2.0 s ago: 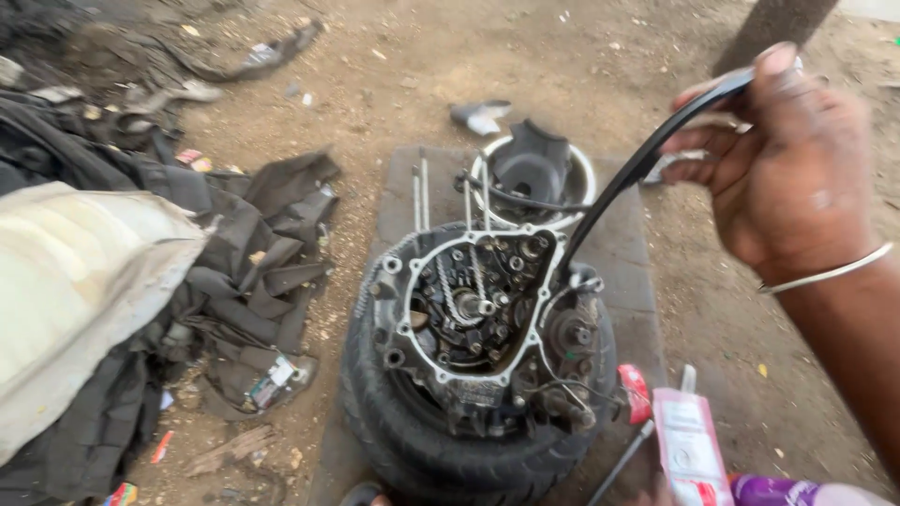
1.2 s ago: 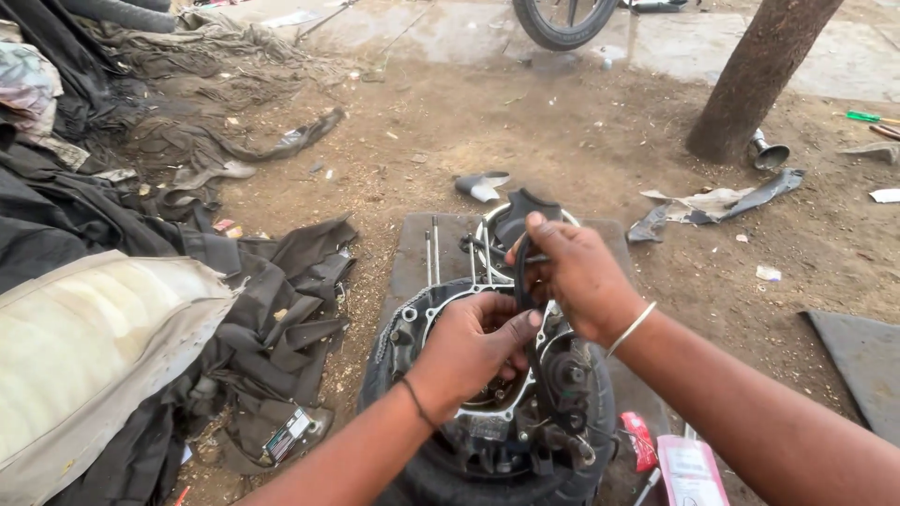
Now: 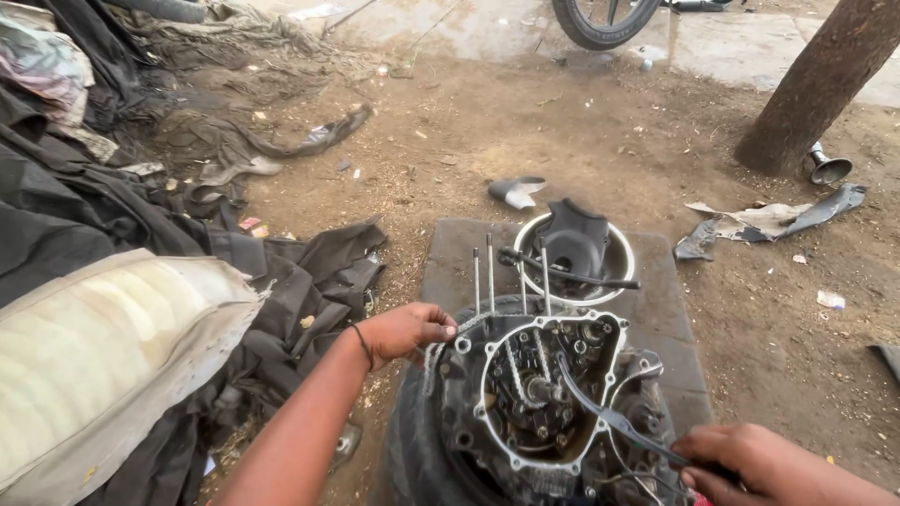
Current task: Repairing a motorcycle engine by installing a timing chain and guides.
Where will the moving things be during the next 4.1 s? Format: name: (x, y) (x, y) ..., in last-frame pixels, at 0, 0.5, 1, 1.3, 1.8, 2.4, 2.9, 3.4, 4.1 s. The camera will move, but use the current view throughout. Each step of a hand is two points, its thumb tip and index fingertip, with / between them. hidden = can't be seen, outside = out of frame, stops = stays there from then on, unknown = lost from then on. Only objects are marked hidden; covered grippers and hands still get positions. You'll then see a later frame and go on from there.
curved black chain guide: (607, 415) (589, 403) (585, 407) (596, 379) (565, 349) (543, 333) (546, 329) (558, 325) (542, 312)
silver timing chain: (464, 326) (495, 257) (527, 226) (504, 232) (465, 260) (461, 297) (513, 338) stops
left hand: (453, 330)/(454, 332) (484, 233)/(483, 236) (521, 187)/(521, 188) (495, 175)/(491, 174) (431, 194)/(429, 197) (438, 268)/(432, 253) (547, 288)/(522, 277) (537, 279)/(526, 275) (539, 245)/(525, 248)
right hand: (683, 474)/(677, 468) (673, 462)/(667, 442) (670, 456)/(659, 432) (663, 442)/(657, 413) (596, 398)/(599, 378) (553, 391)/(571, 381) (550, 393)/(562, 371) (689, 412)/(682, 401) (575, 385)/(574, 354)

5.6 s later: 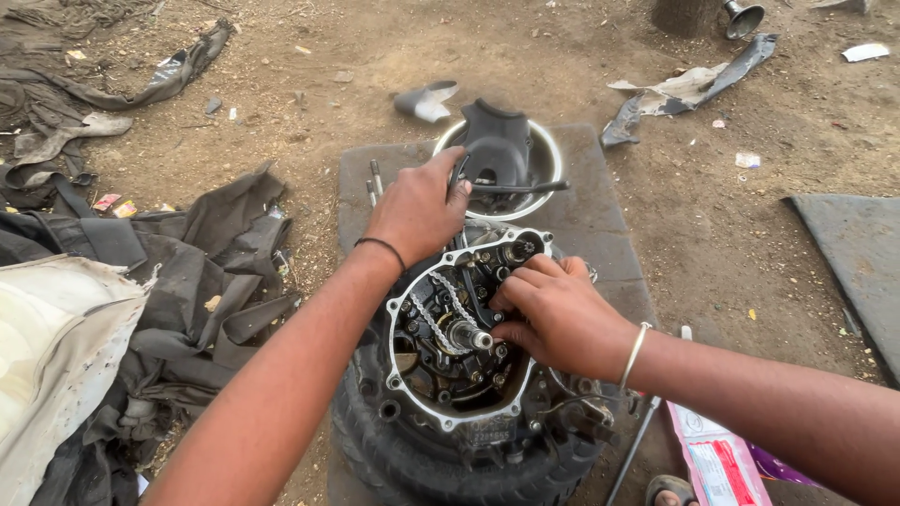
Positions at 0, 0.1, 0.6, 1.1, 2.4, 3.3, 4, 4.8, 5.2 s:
curved black chain guide: (465, 267) (467, 266) (460, 270) (463, 269) (468, 225) (442, 247) (473, 254) (472, 235) (463, 234)
silver timing chain: (436, 304) (436, 304) (436, 304) (436, 304) (436, 304) (436, 304) (362, 296) (431, 223) (427, 233)
left hand: (468, 187)/(462, 148) (464, 189)/(458, 156) (436, 194)/(426, 161) (447, 184)/(446, 150) (431, 163)/(435, 128) (406, 166)/(416, 149) (369, 305)/(366, 295) (439, 199)/(416, 183) (436, 200)/(414, 185)
right hand: (496, 342)/(497, 308) (497, 343)/(495, 308) (505, 343)/(494, 309) (498, 338)/(500, 312) (498, 340)/(505, 315) (499, 339)/(498, 312) (502, 379)/(503, 320) (521, 383)/(520, 342) (518, 377)/(514, 340)

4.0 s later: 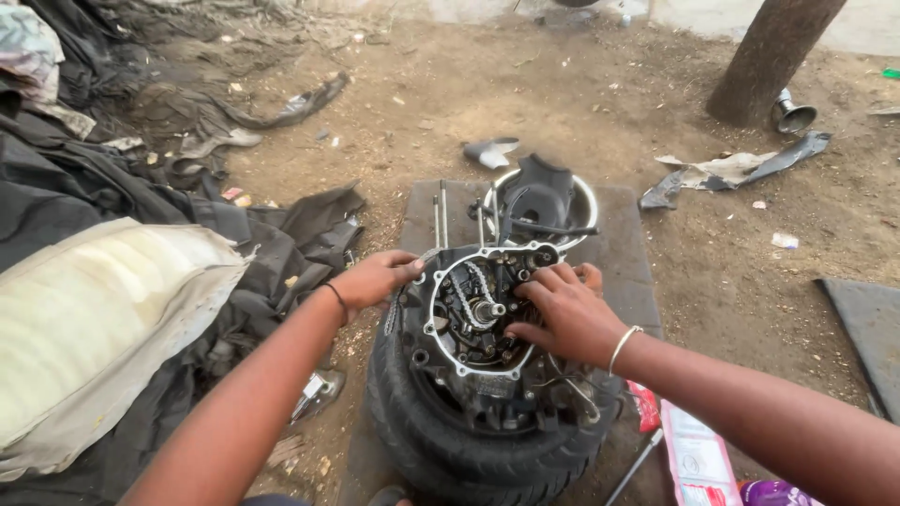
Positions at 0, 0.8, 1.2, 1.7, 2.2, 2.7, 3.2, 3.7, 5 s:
silver timing chain: (416, 261) (479, 208) (471, 211) (453, 189) (459, 184) (460, 197) (466, 209) (443, 207) (443, 207)
left hand: (421, 264)/(419, 265) (485, 195)/(471, 185) (483, 197)/(469, 186) (464, 148)/(458, 144) (454, 140)/(451, 138) (470, 164)/(466, 157) (470, 203)/(453, 188) (441, 197)/(435, 209) (465, 261)/(462, 239)
right hand: (510, 333)/(518, 292) (524, 336)/(529, 310) (523, 332)/(524, 308) stops

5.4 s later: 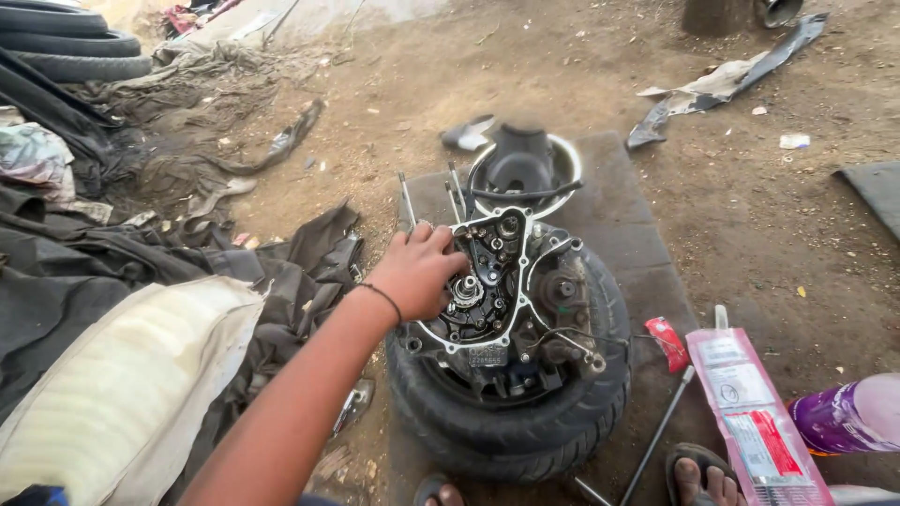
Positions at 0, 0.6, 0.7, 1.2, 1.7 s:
left hand: (438, 298)/(462, 273) (445, 270)/(448, 270) (446, 268)/(449, 268) (441, 266)/(461, 254) (450, 271)/(462, 258)
right hand: (876, 344)/(842, 323) (505, 298)/(497, 289) (502, 296)/(494, 285) (497, 307)/(494, 297) (493, 314)/(487, 306)

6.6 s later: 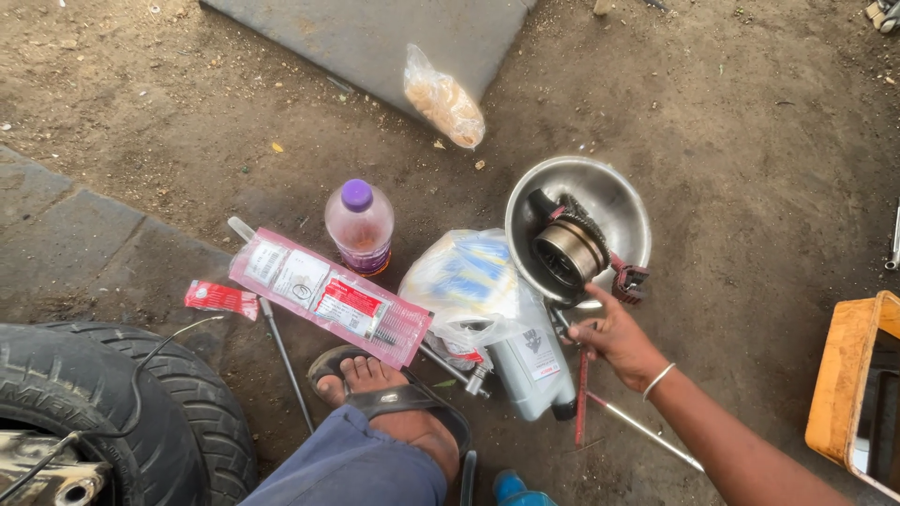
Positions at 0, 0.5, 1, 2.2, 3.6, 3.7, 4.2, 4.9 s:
small black retainer plate: (560, 323) (554, 339) (235, 442) outside outside outside outside outside
long steel bolt: hidden (549, 333) (224, 435) hidden outside outside hidden hidden
right hand: (572, 328)/(589, 289) (562, 345)/(557, 316) (295, 470)/(250, 426) outside outside outside outside outside

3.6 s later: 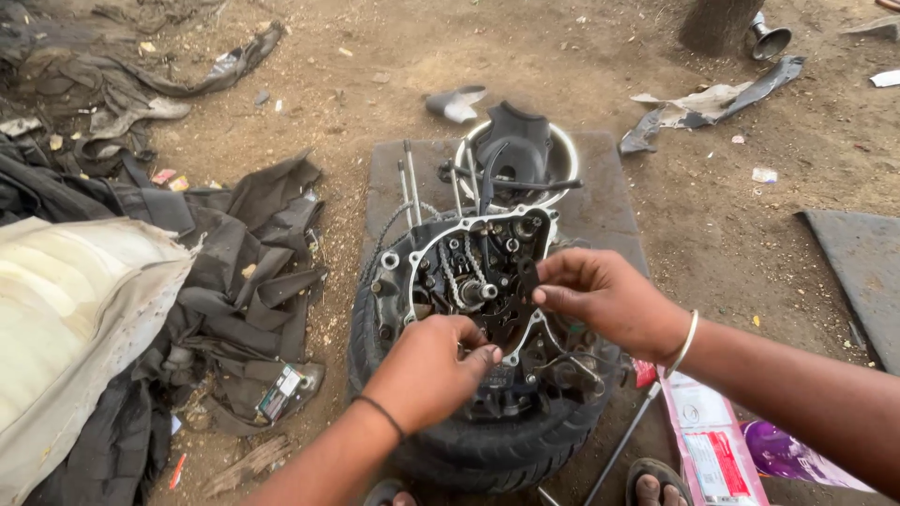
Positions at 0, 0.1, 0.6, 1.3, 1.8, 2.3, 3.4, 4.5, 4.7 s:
small black retainer plate: (523, 295) (518, 296) (501, 306) (499, 304) (504, 310) (503, 309) (494, 313) (480, 311) (480, 311)
long steel bolt: (478, 347) (472, 349) hidden hidden hidden hidden hidden (461, 341) (465, 348)
left hand: (498, 352)/(480, 354) (483, 351)/(472, 356) (444, 310)/(438, 310) (464, 326)/(457, 322) (463, 327)/(462, 327) (456, 331)/(455, 329) (430, 310)/(433, 306) (410, 305)/(433, 239) (361, 286)/(366, 258)
right hand: (539, 295)/(535, 281) (533, 306)/(537, 304) (517, 299)/(523, 296) (506, 310)/(519, 305) (510, 312)/(522, 286) (510, 311)/(504, 275) (504, 313)/(501, 281) (497, 353)/(483, 327) (500, 354)/(484, 339)

